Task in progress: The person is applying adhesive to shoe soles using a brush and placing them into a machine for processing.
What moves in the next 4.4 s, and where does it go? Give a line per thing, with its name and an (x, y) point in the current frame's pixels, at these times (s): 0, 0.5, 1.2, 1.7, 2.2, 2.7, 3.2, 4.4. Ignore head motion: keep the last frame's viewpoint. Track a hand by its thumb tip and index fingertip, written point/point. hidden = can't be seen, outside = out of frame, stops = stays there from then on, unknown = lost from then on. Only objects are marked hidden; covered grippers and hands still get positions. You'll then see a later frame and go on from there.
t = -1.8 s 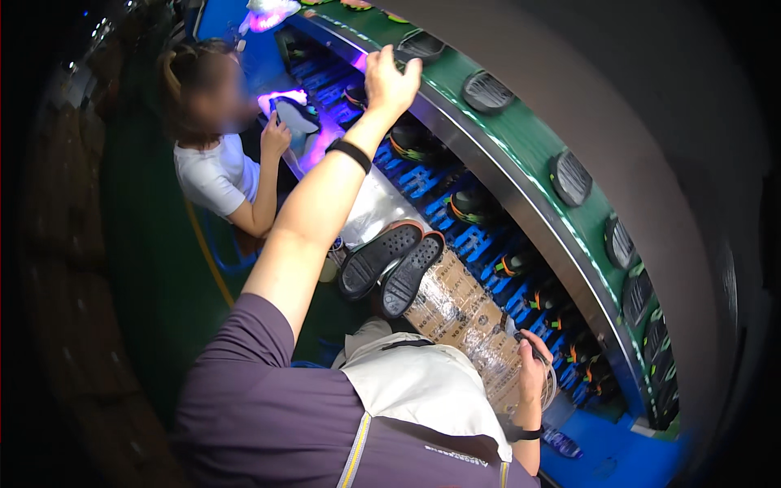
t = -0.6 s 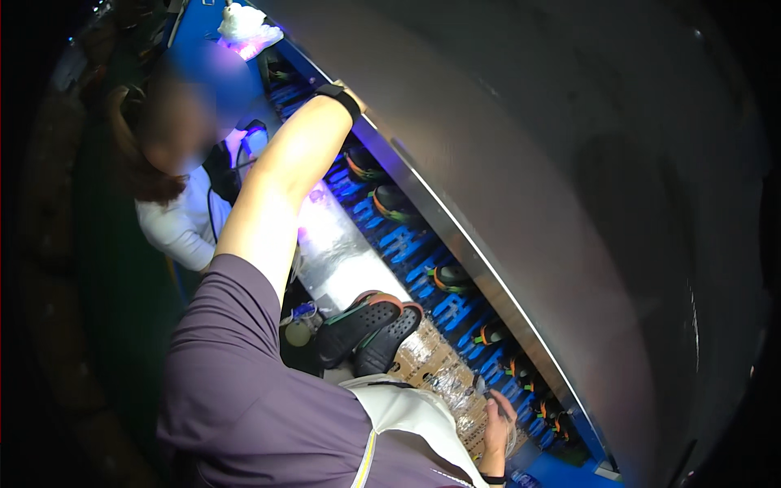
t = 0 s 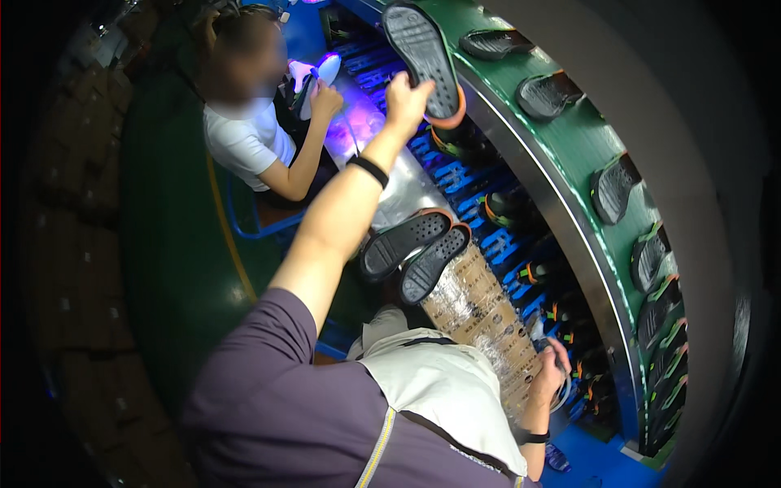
glue brush with feed tube: (544, 342) (550, 343) (534, 351) (573, 357) (559, 359) (544, 384) (537, 407) (547, 387)
black sole with orange heel rim: (423, 63) (487, 283) (512, 321) (517, 344) (514, 320) (551, 299) (564, 297) (590, 344)
left hand: (435, 81)/(425, 75) (479, 277)/(505, 272) (499, 284)/(534, 303) (510, 310)/(540, 321) (511, 284)/(542, 294) (552, 269)/(578, 286) (553, 259)/(595, 297) (625, 312)/(611, 329)
right hand: (547, 348)/(548, 339) (555, 353)/(556, 340) (529, 352)/(534, 339) (565, 350)/(575, 336) (549, 367)/(556, 348) (525, 395)/(534, 381) (523, 409)/(532, 400) (533, 393)/(541, 377)

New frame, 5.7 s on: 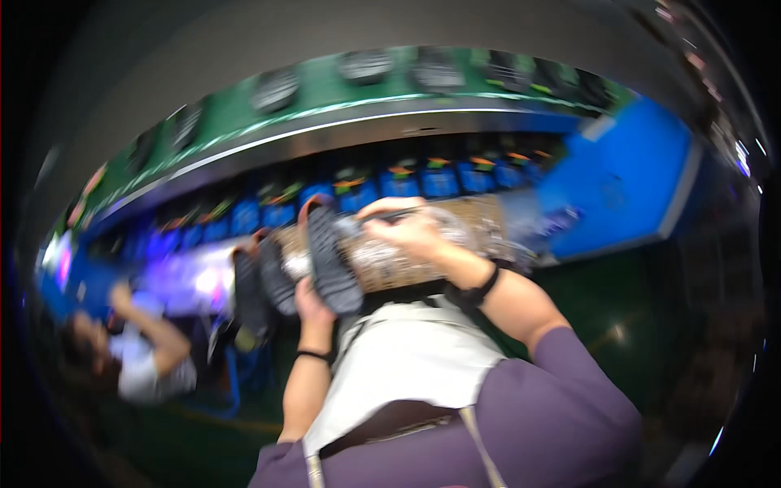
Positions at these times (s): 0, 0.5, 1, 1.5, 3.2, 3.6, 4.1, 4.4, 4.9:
glue brush with feed tube: (378, 218) (316, 193) (315, 203) (280, 240) (319, 331) (317, 294) (329, 286) (315, 267) (287, 188)
black sole with orange heel rim: (330, 255) (317, 244) (307, 237) (291, 249) (202, 244) (221, 228) (288, 210) (285, 206) (271, 239)
left hand: (308, 275)/(324, 257) (292, 262)/(326, 235) (280, 259)/(307, 227) (266, 267)/(293, 233) (175, 283)/(226, 222) (175, 252)/(243, 206) (239, 207)/(271, 201) (238, 207)/(269, 201) (236, 249)/(272, 229)
right hand: (369, 228)/(363, 220) (302, 201)/(300, 189) (309, 213)/(298, 193) (276, 250)/(256, 238) (320, 329)/(290, 328) (326, 308)/(293, 300) (333, 294)/(304, 288) (326, 287)/(299, 279) (284, 206)/(265, 189)

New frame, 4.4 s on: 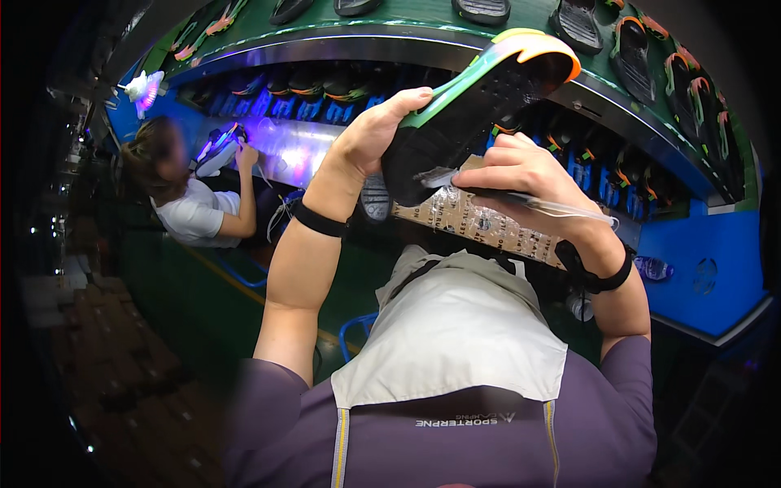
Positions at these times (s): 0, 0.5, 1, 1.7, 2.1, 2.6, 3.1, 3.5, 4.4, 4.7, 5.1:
glue brush with feed tube: (482, 189) (491, 100) (474, 118) (477, 156) (485, 170) (451, 128) (438, 157) (457, 152) (476, 167) (497, 156) (515, 163)
black sole with orange heel rim: (340, 181) (340, 181) (340, 181) (340, 181) (340, 181) (340, 181) (340, 181) (340, 181) (331, 168) (259, 59) hidden
black sole with orange heel rim: (476, 116) (436, 141) (420, 144) (397, 140) (400, 141) (413, 160) (406, 184) (384, 181) (352, 176) stops
left hand: (421, 93)/(455, 103) (391, 133)/(439, 131) (375, 154)/(422, 140) (364, 162)/(402, 141) (370, 162)/(403, 145) (370, 170)/(416, 157) (363, 185)/(410, 174) (350, 185)/(387, 174) (321, 161)/(313, 159) (260, 53)/(250, 50) (240, 57)/(231, 58)
right hand: (481, 213)/(461, 192) (477, 116)/(470, 89) (473, 130)/(463, 120) (470, 164)/(461, 156) (476, 173)/(471, 162) (446, 142)/(437, 121) (436, 161)/(430, 155) (454, 158)/(451, 145) (482, 174)/(478, 163) (499, 162)/(497, 152) (516, 169)/(520, 162)

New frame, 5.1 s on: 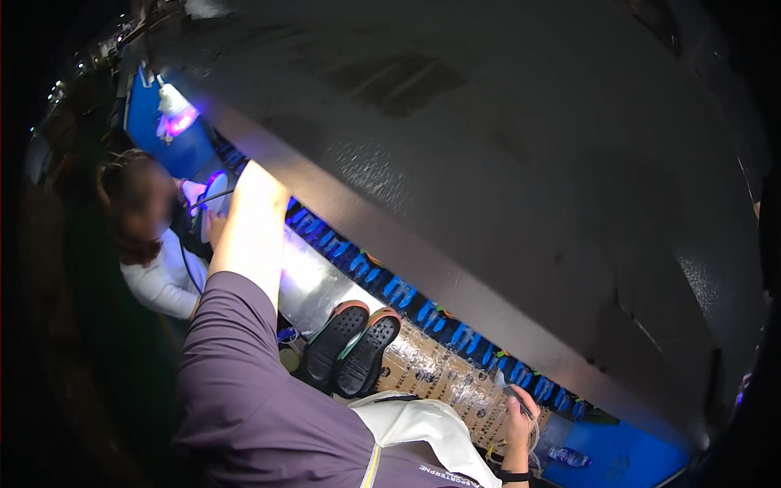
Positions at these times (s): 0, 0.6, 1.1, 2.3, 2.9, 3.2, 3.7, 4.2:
glue brush with feed tube: (511, 393) (508, 389) (517, 396) (460, 399) (470, 417) (473, 427) (471, 427) (464, 433)
black sole with orange heel rim: hidden (336, 168) (361, 262) (442, 388) (447, 408) (443, 407) (428, 377) (400, 362)
left hand: (298, 139)/(288, 130) (341, 144)/(325, 133) (361, 269)/(361, 255) (409, 364)/(453, 355) (414, 382)/(465, 378) (408, 381)/(460, 369) (390, 356)/(444, 337) (350, 346)/(431, 332)
right hand: (512, 400)/(515, 392) (508, 395)/(509, 383) (525, 401)/(521, 391) (454, 404)/(455, 392) (459, 426)/(463, 408) (463, 432)/(463, 422) (462, 432)/(464, 426) (453, 442)/(457, 432)

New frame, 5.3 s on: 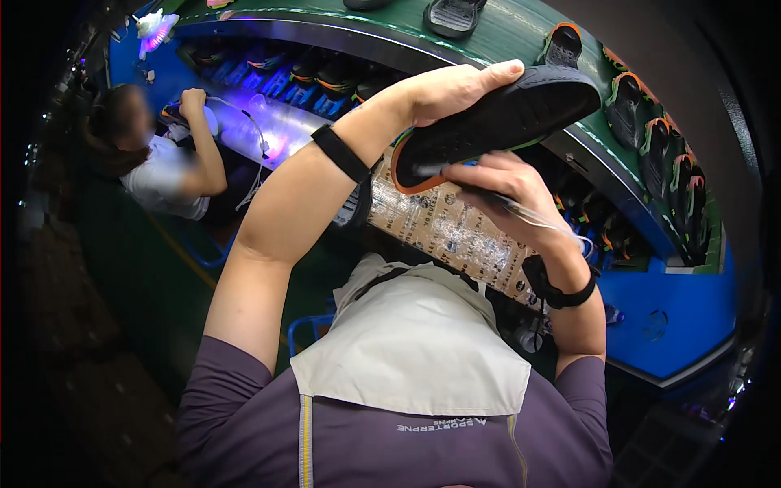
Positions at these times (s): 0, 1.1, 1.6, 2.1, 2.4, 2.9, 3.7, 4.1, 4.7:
glue brush with feed tube: (470, 183) (494, 202) (450, 135) (426, 215) (420, 149) (408, 138) (390, 190) (392, 218) (401, 239)
black sole with orange heel rim: (494, 123) (390, 237) (414, 177) (394, 155) (400, 175) (379, 165) (340, 127) (334, 110) (353, 96)
left hand: (515, 65)/(516, 106) (375, 221)/(392, 227) (382, 166)/(424, 160) (367, 156)/(416, 155) (362, 165)/(407, 151) (343, 156)/(393, 140) (321, 139)/(371, 125) (301, 123)/(370, 104) (290, 85)/(387, 81)
right hand: (462, 217)/(447, 194) (490, 204)/(485, 197) (440, 136)/(441, 126) (418, 221)/(412, 208) (399, 146)/(399, 124) (395, 152)/(394, 124) (380, 204)/(363, 182) (379, 226)/(363, 207) (403, 246)/(380, 224)

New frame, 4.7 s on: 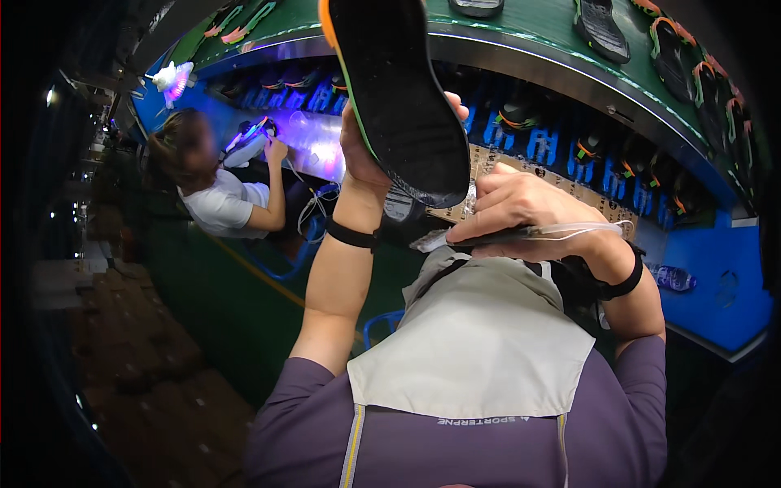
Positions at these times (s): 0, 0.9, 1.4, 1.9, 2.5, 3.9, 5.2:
glue brush with feed tube: (478, 238) (495, 212) (487, 212) (481, 200) (503, 90) (511, 154) (524, 159)
black sole with orange heel rim: (374, 176) (374, 176) (374, 176) (374, 176) (374, 176) (374, 176) (351, 21)
black sole with orange heel rim: (400, 98) (492, 121) (478, 121) (459, 107) (451, 138) (421, 150) (384, 165)
left hand: (331, 99)/(431, 75) (463, 82)/(481, 106) (447, 85)/(467, 102) (414, 80)/(446, 85) (418, 120)/(461, 122) (375, 149)/(411, 138) (345, 17)/(331, 7)
right hand: (482, 245)/(455, 226) (488, 230)/(463, 212) (482, 226)/(458, 208) (478, 221)/(463, 203) (488, 99)/(484, 70) (511, 158)/(505, 148) (523, 162)/(520, 156)

